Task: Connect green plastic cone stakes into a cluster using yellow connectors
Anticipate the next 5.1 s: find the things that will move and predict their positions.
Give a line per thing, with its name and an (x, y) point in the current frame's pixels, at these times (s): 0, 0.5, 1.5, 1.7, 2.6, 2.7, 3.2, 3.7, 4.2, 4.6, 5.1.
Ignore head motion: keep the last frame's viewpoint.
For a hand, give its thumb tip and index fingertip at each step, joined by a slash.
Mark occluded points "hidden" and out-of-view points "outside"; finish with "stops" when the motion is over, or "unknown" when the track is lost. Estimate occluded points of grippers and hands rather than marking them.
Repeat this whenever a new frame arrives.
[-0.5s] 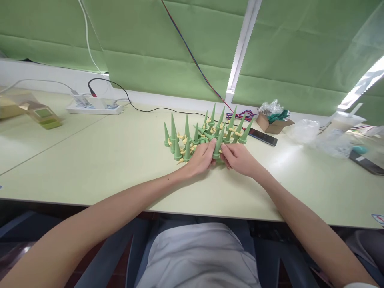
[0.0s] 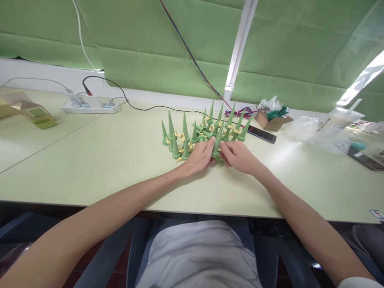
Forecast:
green plastic cone stake with yellow connector: (218, 142) (218, 144) (219, 138) (219, 136) (221, 138) (222, 140) (227, 147) stops
left hand: (217, 136)/(215, 160) (220, 136)/(216, 161) (217, 132)/(212, 146) (216, 132)/(211, 146) (222, 133)/(216, 142) (222, 133)/(216, 142) (226, 137)/(220, 140) (224, 139)/(220, 143) (228, 142)/(220, 141) (230, 145)/(223, 142) (231, 144)/(224, 143)
right hand: (219, 143)/(225, 160) (221, 148)/(224, 163) (216, 136)/(229, 156) (222, 131)/(228, 153) (226, 132)/(229, 151) (227, 132)/(230, 151) (227, 131)/(231, 152) (226, 131)/(233, 153) stops

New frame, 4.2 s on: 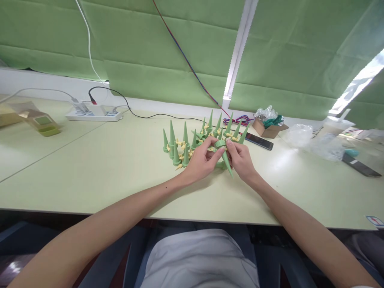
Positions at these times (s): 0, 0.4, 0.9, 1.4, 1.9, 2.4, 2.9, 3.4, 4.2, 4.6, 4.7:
green plastic cone stake with yellow connector: (224, 155) (225, 156) (226, 157) (227, 158) (227, 160) (227, 161) (225, 163) (222, 165) (221, 168) stops
left hand: (227, 150)/(219, 149) (229, 153)/(222, 149) (230, 152)/(223, 151) (230, 154)/(224, 152) (230, 154)/(221, 156) (227, 156)/(220, 156) (226, 159)/(219, 158) (223, 161)/(217, 160) (222, 164)/(217, 163) stops
right hand: (226, 139)/(233, 159) (226, 140)/(234, 160) (225, 139)/(234, 158) (225, 140)/(235, 156) (224, 141)/(236, 156) (223, 144)/(235, 157) (222, 147)/(233, 159) (220, 150)/(230, 162) (221, 154)/(229, 166) stops

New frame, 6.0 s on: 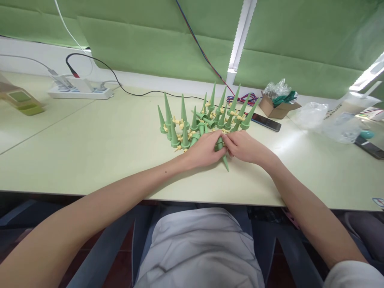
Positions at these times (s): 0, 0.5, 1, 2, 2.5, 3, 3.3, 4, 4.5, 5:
green plastic cone stake with yellow connector: (223, 154) (223, 155) (223, 154) (225, 145) (224, 138) (221, 138) (222, 136) (222, 142) (222, 140) (223, 129)
left hand: (225, 148)/(219, 146) (224, 149)/(219, 148) (223, 149)/(219, 147) (228, 140)/(225, 137) (230, 138)/(223, 137) (227, 126)/(220, 128) (226, 128)/(221, 135) (226, 129)/(220, 139) (227, 130)/(223, 135) (220, 120)/(217, 121)
right hand: (226, 142)/(231, 151) (226, 142)/(230, 152) (225, 141)/(229, 151) (222, 122)/(235, 143) (225, 119)/(237, 142) (227, 117)/(230, 137) (226, 119)/(232, 139) (222, 123)/(234, 143) (223, 123)/(233, 143) (232, 115)/(232, 138)

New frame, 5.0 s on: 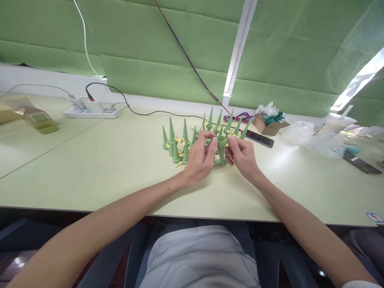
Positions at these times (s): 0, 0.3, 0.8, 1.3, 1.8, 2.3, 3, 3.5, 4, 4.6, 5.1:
left hand: (218, 140)/(216, 140) (217, 137)/(215, 159) (216, 135)/(218, 162) (219, 139)/(215, 166) (219, 141)/(215, 164) (219, 142)/(214, 164) (218, 143)/(217, 165) (220, 142)/(218, 163) (220, 144)/(218, 161) (226, 149)/(225, 154) (227, 152)/(224, 151)

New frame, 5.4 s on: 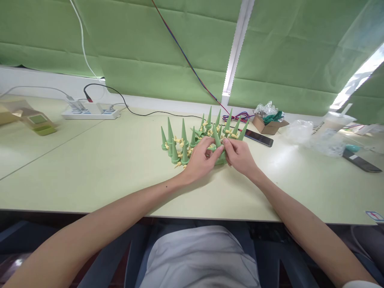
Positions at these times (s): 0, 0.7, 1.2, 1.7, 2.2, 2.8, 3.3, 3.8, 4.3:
green plastic cone stake with yellow connector: (218, 142) (214, 145) (214, 145) (213, 147) (214, 148) (215, 150) (215, 149) (216, 146) (216, 145)
left hand: (225, 147)/(218, 150) (225, 146)/(222, 148) (226, 146)/(221, 149) (225, 147)/(219, 152) (225, 148)/(219, 155) (223, 151)/(214, 159) (224, 150)/(215, 157) (225, 147)/(220, 151) (224, 146)/(223, 146)
right hand: (221, 137)/(229, 155) (219, 143)/(225, 157) (219, 144)/(225, 158) (219, 146)/(225, 159) (219, 148)/(225, 161) (221, 154)/(226, 165) (221, 152)/(226, 163) (220, 147)/(230, 162) (218, 145)/(228, 162)

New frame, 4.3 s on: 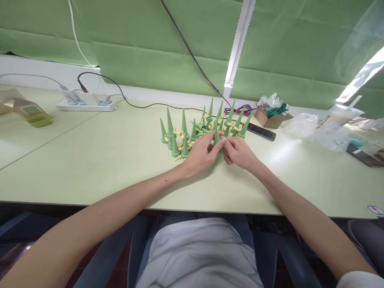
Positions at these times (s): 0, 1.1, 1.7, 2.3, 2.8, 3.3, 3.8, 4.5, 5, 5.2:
green plastic cone stake with yellow connector: (217, 138) (216, 140) (218, 145) (218, 142) (217, 141) (217, 141) (218, 146) (220, 140) (228, 134) (227, 136)
left hand: (226, 139)/(224, 139) (224, 141)/(222, 145) (224, 147)/(222, 150) (225, 143)/(224, 145) (225, 142)/(223, 145) (226, 142)/(224, 145) (224, 147)/(221, 151) (228, 143)/(228, 140) (220, 137)/(223, 130) (220, 135)/(222, 135)
right hand: (219, 138)/(229, 155) (221, 142)/(228, 156) (222, 150)/(228, 161) (223, 145)/(229, 159) (222, 145)/(229, 159) (222, 145)/(228, 159) (223, 150)/(228, 161) (220, 137)/(232, 152) (231, 123)/(237, 146) (231, 124)/(236, 148)

